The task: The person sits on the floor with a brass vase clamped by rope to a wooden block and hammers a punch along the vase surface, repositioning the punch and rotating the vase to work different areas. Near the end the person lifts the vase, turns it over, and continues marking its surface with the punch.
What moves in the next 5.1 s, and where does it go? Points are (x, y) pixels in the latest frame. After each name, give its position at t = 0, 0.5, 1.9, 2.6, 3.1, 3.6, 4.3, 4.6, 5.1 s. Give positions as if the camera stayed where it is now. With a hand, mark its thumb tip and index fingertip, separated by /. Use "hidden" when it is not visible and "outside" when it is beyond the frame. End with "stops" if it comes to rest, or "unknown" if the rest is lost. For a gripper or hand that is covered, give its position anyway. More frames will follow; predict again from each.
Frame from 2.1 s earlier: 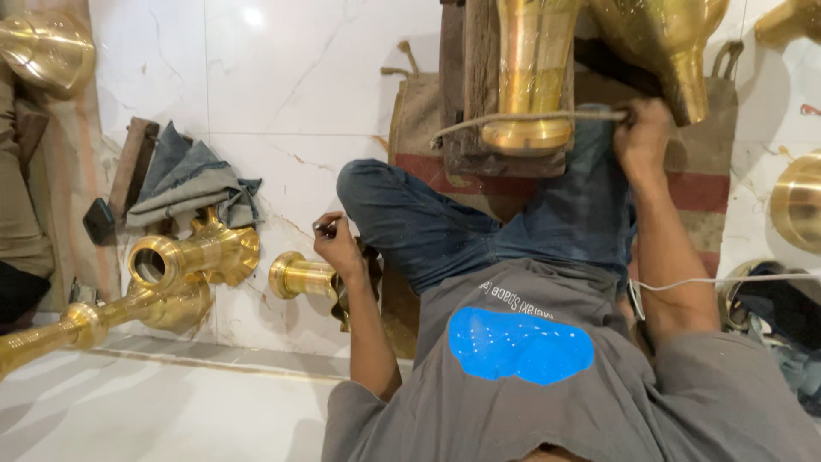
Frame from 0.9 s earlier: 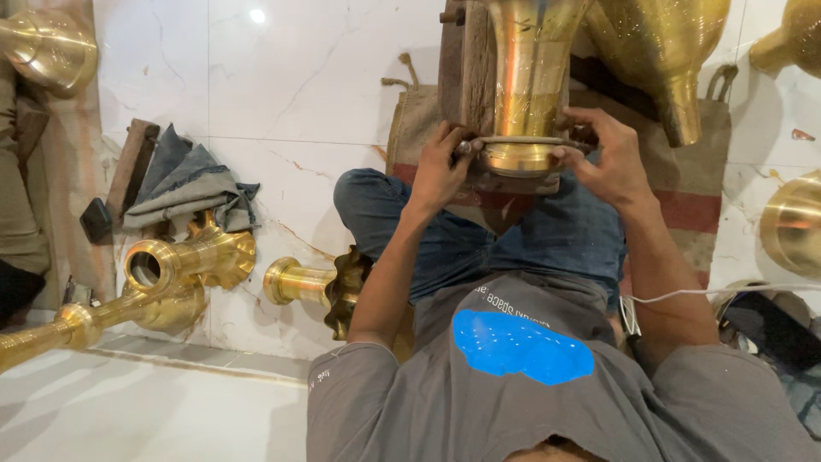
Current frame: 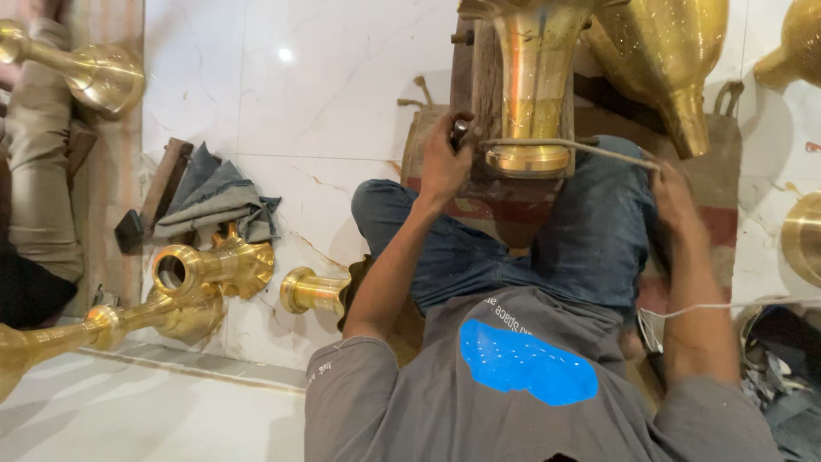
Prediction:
small metal punch: (458, 132) (452, 88) hidden (345, 41) (347, 32) (527, 30) (608, 110) (624, 141) (621, 150)
long wooden mallet stick: (655, 276) (655, 276) (655, 276) (655, 276) (686, 222) (713, 220) (818, 235) outside (803, 266)
clamping rope: (571, 144) (615, 169) stops
left hand: (476, 131)/(467, 118) (464, 83)/(457, 58) unknown
right hand: (651, 156)/(641, 146) (552, 188)/(591, 136) (623, 145)/(617, 133) (631, 155)/(651, 129) (653, 167)/(648, 150) (654, 189)/(673, 182) (635, 215)/(676, 191) (623, 226)/(674, 195) (633, 232)/(657, 222)

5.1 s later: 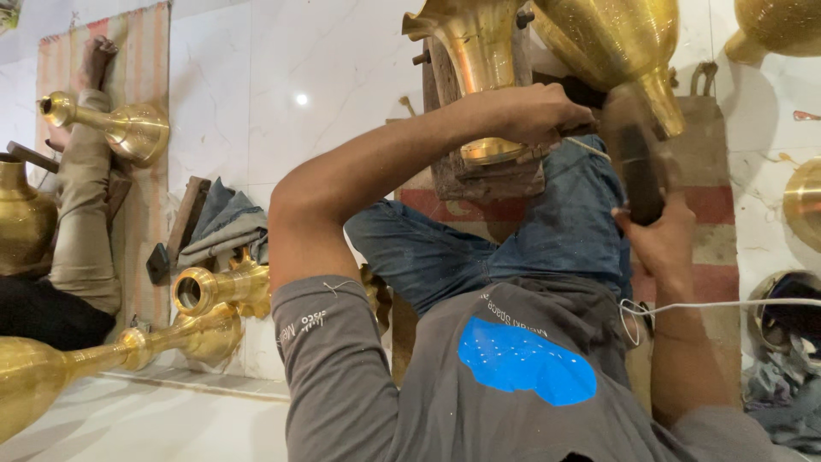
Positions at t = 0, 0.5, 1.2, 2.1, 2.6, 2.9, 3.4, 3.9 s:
small metal punch: (580, 128) (580, 124) (575, 124) (567, 139) (558, 132) (553, 147) (546, 140) (529, 144)
long wooden mallet stick: (636, 160) (685, 176) (654, 170) (644, 183) (613, 165) (629, 188) (670, 174) (611, 172)
left hand: (555, 140)/(591, 126) (552, 138)/(583, 123) (550, 144)/(580, 123) (544, 151)/(576, 134) (537, 152)/(561, 126) (533, 157)/(560, 145) (525, 154)/(552, 136) (515, 161)/(541, 141)
right hand: (614, 211)/(636, 198) (615, 216)/(665, 178) (612, 224)/(657, 180) (613, 227)/(653, 189) (616, 218)/(643, 188) (604, 223)/(650, 197) (610, 216)/(650, 186) (616, 219)/(638, 182)

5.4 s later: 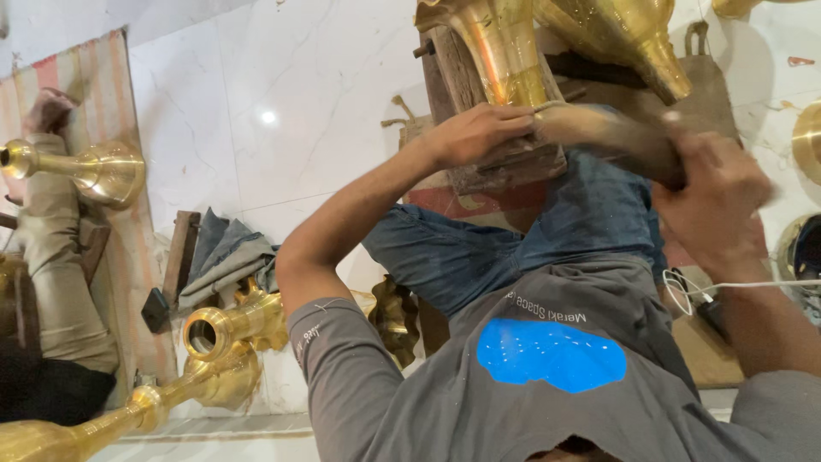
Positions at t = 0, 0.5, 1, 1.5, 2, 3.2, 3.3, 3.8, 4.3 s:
brass vase with wavy flared rim: (504, 58) (504, 58) (508, 46) (503, 40) (498, 26) (507, 40) stops
small metal punch: (529, 126) (530, 149) outside (421, 9) outside (546, 41) (574, 41) (587, 88) (594, 92)
long wooden mallet stick: (625, 141) (661, 162) (657, 157) (704, 176) (704, 176) (670, 150) (675, 136) (623, 132) (745, 104)
left hand: (528, 149)/(535, 131) (519, 155)/(534, 141) outside outside outside (544, 66)/(562, 38) (564, 65)/(578, 40) (562, 102)/(599, 80) (569, 109)/(599, 89)
right hand: (661, 176)/(664, 143) (658, 165)/(677, 142) (649, 149)/(660, 124) (531, 117)/(529, 75) (551, 73)/(535, 52) (652, 160)/(675, 143) (658, 162)/(689, 141) (624, 188)/(650, 126) (668, 161)/(705, 129)

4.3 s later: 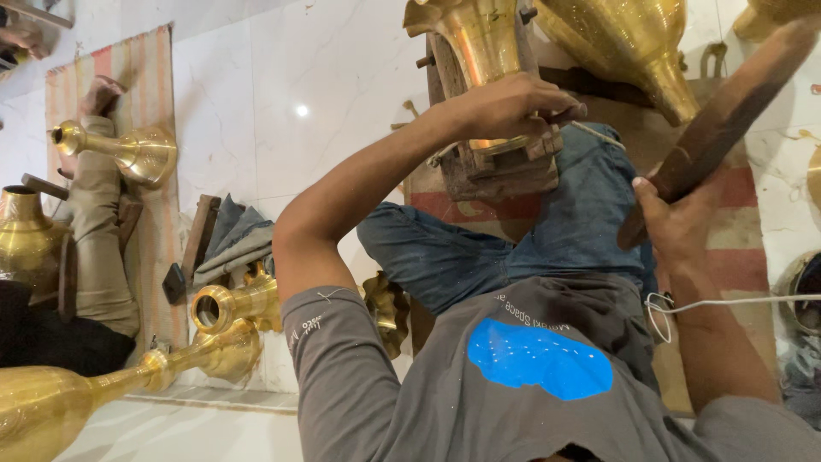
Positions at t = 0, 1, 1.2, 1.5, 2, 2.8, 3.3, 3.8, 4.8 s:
brass vase with wavy flared rim: (485, 54) (485, 54) (485, 54) (485, 54) (485, 54) (485, 54) (485, 54) (485, 54) (484, 73)
small metal punch: (570, 113) (560, 120) (556, 128) (547, 122) (546, 123) (536, 134) (518, 136) (507, 143) (400, 48)
long wooden mallet stick: (712, 135) (663, 149) (620, 147) (696, 141) (637, 150) (667, 165) (608, 167) (630, 149) (612, 132)
left hand: (546, 128)/(574, 111) (541, 136)/(571, 113) (538, 141)/(564, 121) (532, 143)/(554, 120) (523, 145)/(556, 122) (520, 153)/(548, 132) (507, 160)/(520, 144) (500, 154)/(508, 138) (413, 39)/(409, 21)
right hand: (640, 185)/(676, 156) (632, 183)/(669, 159) (628, 198)/(663, 162) (633, 189)/(676, 144) (628, 193)/(678, 157) (629, 191)/(658, 159) (635, 199)/(658, 166) (646, 184)/(653, 161) (560, 183)/(594, 146)

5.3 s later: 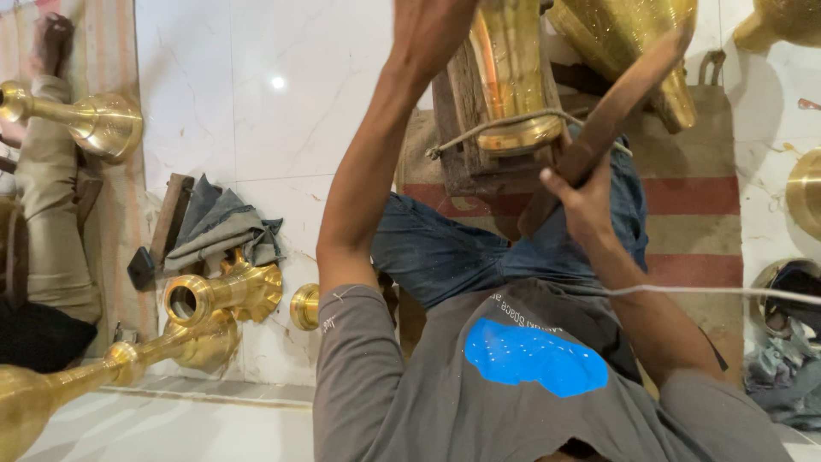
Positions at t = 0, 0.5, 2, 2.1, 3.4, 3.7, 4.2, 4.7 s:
brass vase with wavy flared rim: (511, 67) (520, 66) (500, 52) stops
small metal punch: hidden hidden (610, 107) (607, 110) (592, 111) (591, 107) (582, 121) (569, 116)
long wooden mallet stick: (607, 122) (620, 120) (661, 153) (677, 155) (679, 155) (684, 149) (670, 161) (632, 151)
right hand: (545, 172)/(581, 127) (568, 166)/(603, 129) (631, 197)/(682, 152) (630, 198)/(688, 153) (638, 197)/(683, 170) (629, 200)/(671, 165) (641, 200)/(677, 181) (646, 198)/(688, 165)

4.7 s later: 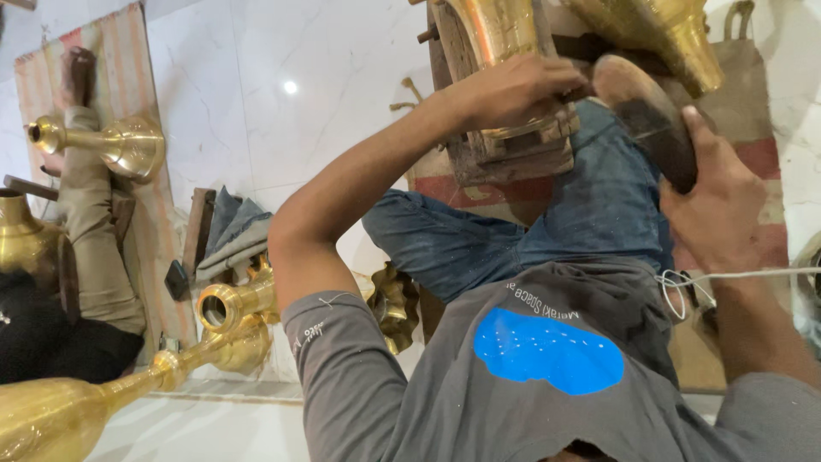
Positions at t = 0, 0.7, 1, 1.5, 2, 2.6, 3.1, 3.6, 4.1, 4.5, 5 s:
brass vase with wavy flared rim: (494, 31) (494, 31) (494, 31) (494, 31) (494, 31) (494, 31) (494, 31) (494, 31) (494, 31) (508, 44) (509, 32)
small metal punch: (577, 92) (563, 100) (556, 115) (543, 109) (533, 114) (515, 128) (493, 122) (499, 127) (373, 53) (403, 18) hidden
long wooden mallet stick: (650, 122) (733, 125) (651, 138) (688, 133) (674, 140) (676, 156) (594, 136) (632, 142) (603, 125) (592, 115) (609, 84)
left hand: (562, 112)/(587, 86) (545, 122)/(569, 98) (536, 128)/(568, 109) (529, 127)/(547, 104) (519, 128)/(540, 106) (499, 134)/(524, 119) (499, 131)/(514, 110) (490, 141)/(509, 115) (399, 48)/(405, 35) outside outside
right hand: (670, 171)/(714, 131) (664, 174)/(716, 132) (656, 183)/(692, 154) (671, 171)/(709, 137) (642, 182)/(672, 127) (628, 179)/(654, 128) (630, 162)/(650, 111) (629, 180)/(629, 136) (627, 166)/(614, 107) (547, 162)/(581, 120) (570, 135)/(598, 91)

